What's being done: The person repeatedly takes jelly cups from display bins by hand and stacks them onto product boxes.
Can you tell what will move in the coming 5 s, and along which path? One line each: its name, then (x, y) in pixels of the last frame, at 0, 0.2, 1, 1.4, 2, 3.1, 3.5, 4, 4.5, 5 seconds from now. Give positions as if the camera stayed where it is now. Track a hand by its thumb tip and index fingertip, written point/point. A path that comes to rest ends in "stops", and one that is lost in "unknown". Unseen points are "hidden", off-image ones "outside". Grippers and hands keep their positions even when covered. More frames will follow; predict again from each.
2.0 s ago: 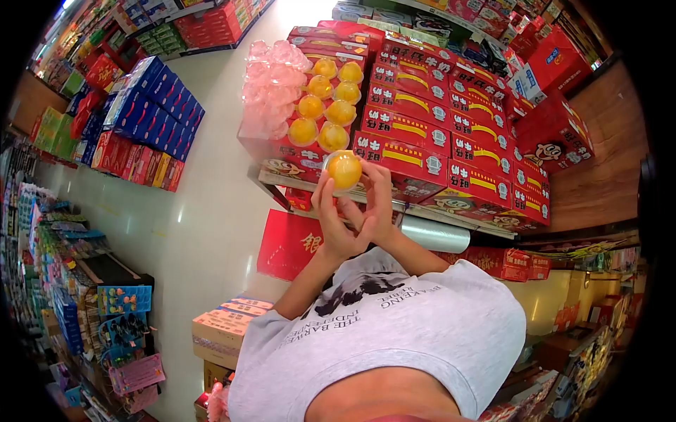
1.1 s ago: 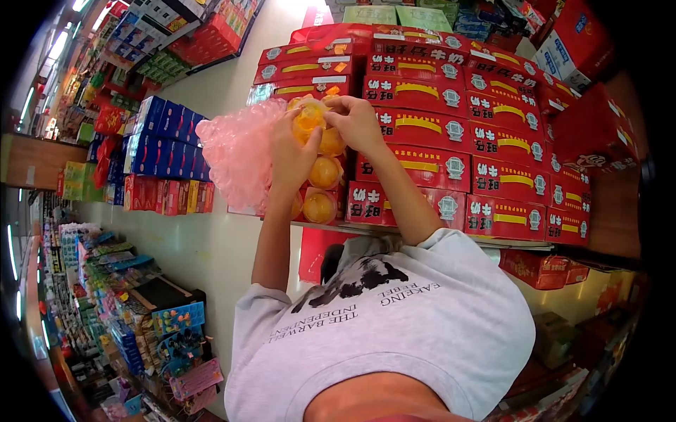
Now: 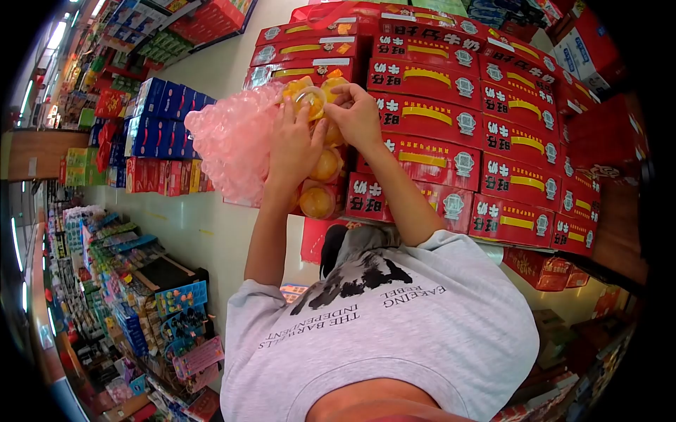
yellow jelly cup: hidden hidden hidden hidden hidden outside outside outside outside (393, 389)
left hand: (325, 123)/(303, 100) (326, 124)/(303, 102) (302, 199)/(285, 178) (304, 346)/(303, 336) (372, 402)/(370, 395) outside outside outside outside (408, 384)/(384, 385)
right hand: (327, 106)/(334, 93) (328, 105)/(333, 93) (331, 112)/(338, 108) (299, 338)/(295, 338) (379, 408)/(373, 408) outside outside outside outside (400, 391)/(402, 382)

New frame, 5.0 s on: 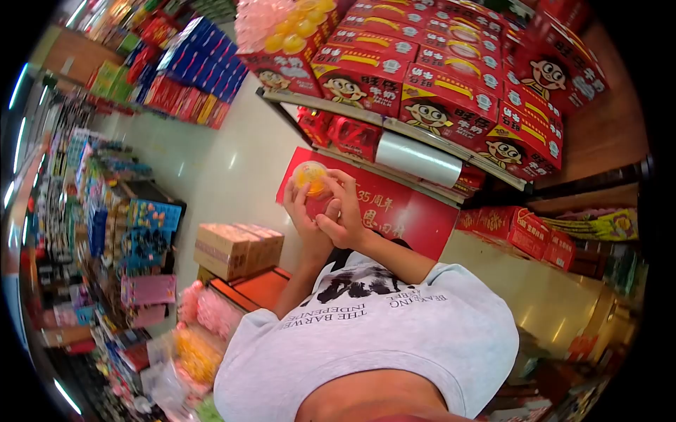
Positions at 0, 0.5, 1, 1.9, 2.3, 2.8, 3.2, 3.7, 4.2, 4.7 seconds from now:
yellow jelly cup: (311, 180) (261, 108) (270, 54) (298, 19) stops
left hand: (334, 203)/(303, 184) (273, 124)/(253, 111) (274, 69)/(262, 55) (303, 27)/(295, 15) (306, 25)/(296, 10) (311, 25)/(300, 12) unknown
right hand: (323, 216)/(324, 179) (264, 139)/(269, 102) (265, 75)/(278, 49) (300, 20)/(307, 13) (309, 18)/(321, 8) (312, 9)/outside (312, 9)/outside (312, 7)/outside (306, 27)/(316, 13) (301, 36)/(312, 16)

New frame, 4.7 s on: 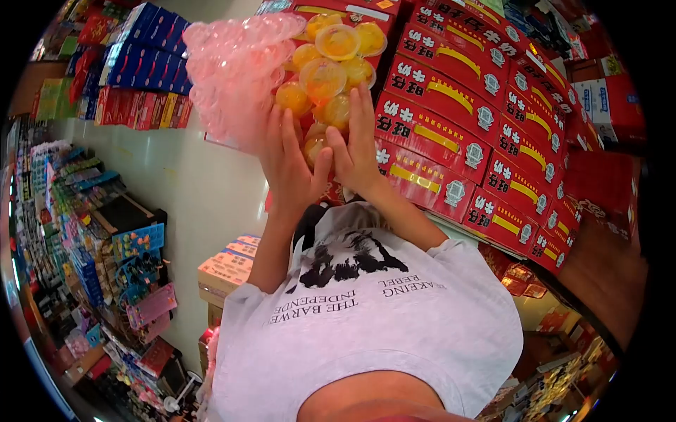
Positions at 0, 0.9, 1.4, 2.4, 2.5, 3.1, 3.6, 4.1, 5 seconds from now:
yellow jelly cup: hidden hidden hidden (338, 400) (338, 400) (339, 397) outside outside (294, 367)
left hand: (326, 149)/(291, 114) (298, 362)/(277, 335) (321, 392)/(310, 380) (338, 406)/(341, 402) (339, 406)/(341, 401) (339, 398)/(337, 394) outside outside (328, 376)/(283, 369)
right hand: (333, 135)/(356, 93) (297, 345)/(278, 329) (338, 397)/(318, 394) (348, 407)/(341, 401) (347, 409)/(348, 398) (346, 401)/(346, 394) outside outside (315, 383)/(314, 382)

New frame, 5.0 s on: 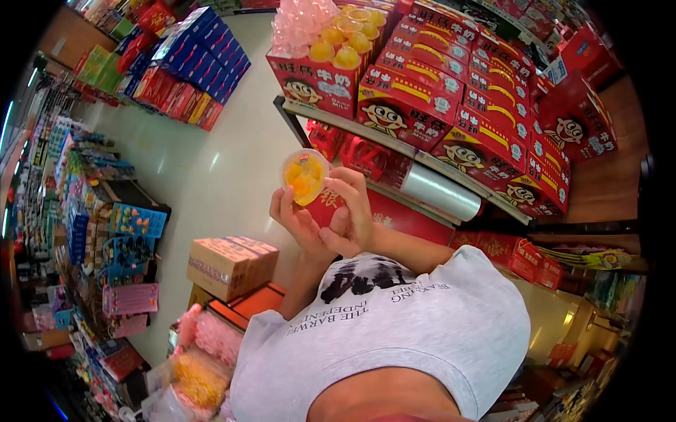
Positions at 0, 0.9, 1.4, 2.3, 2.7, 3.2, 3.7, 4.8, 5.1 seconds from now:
yellow jelly cup: (305, 176) (335, 46) (340, 39) stops
left hand: (344, 213)/(288, 190) (341, 64)/(326, 48) (345, 54)/(337, 38) (346, 53)/(337, 39) (330, 83)/(306, 63) (312, 249)/(279, 243) (341, 350)/(330, 342) (336, 419)/(343, 407) (335, 408)/(334, 402)
right hand: (324, 232)/(329, 180) (340, 62)/(350, 42) (345, 50)/(352, 35) (339, 51)/(348, 35) (316, 85)/(315, 51) (317, 284)/(269, 258) (375, 363)/(338, 372) outside/(339, 416) outside/(340, 412)

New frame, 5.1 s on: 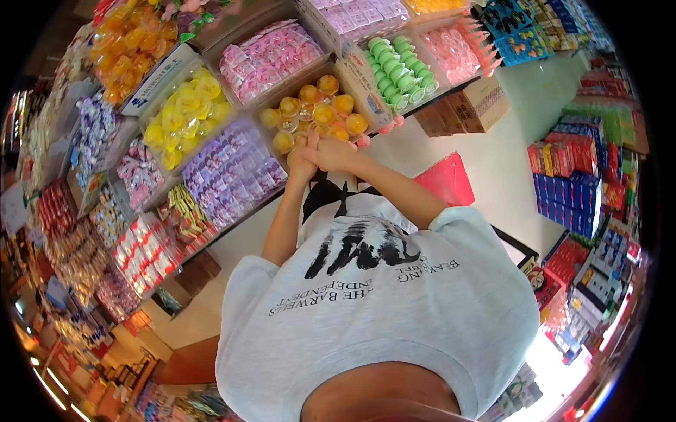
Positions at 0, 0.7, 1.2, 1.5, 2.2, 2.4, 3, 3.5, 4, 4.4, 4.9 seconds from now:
yellow jelly cup: (289, 124) (302, 128) (444, 138) (516, 234) (527, 294) (544, 289) (540, 320) (536, 337) (532, 325) stops
left hand: (318, 141)/(315, 136) (311, 116)/(322, 120) (483, 223)/(500, 179) (514, 315)/(542, 287) (526, 330)/(546, 318) (545, 319)/(563, 306) (545, 332)/(560, 327) (537, 349)/(549, 343) (534, 347)/(541, 335) (533, 346)/(540, 338) (537, 349)/(545, 340)
right hand: (301, 152)/(314, 149) (298, 129)/(304, 136) (453, 227)/(490, 193) (501, 305)/(531, 297) (530, 317)/(537, 322) (549, 307)/(554, 314) (552, 321)/(551, 332) (544, 343)/(540, 351) (541, 339)/(536, 341) (541, 341)/(537, 339) (542, 343)/(545, 342)

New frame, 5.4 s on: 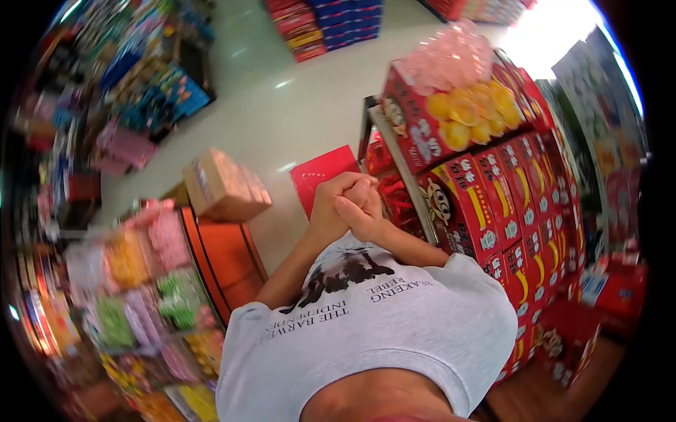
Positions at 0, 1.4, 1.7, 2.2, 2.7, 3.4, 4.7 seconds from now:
yellow jelly cup: hidden (235, 363) (235, 363) (235, 363) (220, 368) (210, 331) (385, 196)
left hand: (364, 180)/(372, 183) (200, 362)/(197, 361) (202, 373)/(206, 370) (212, 372)/(221, 365) (201, 375)/(203, 366) (222, 386)/(190, 366) (359, 258)/(357, 202)
right hand: (339, 204)/(334, 208) (203, 381)/(212, 366) (206, 385)/(213, 373) (218, 380)/(229, 372) (207, 387)/(215, 378) (218, 382)/(204, 371) (333, 245)/(376, 237)

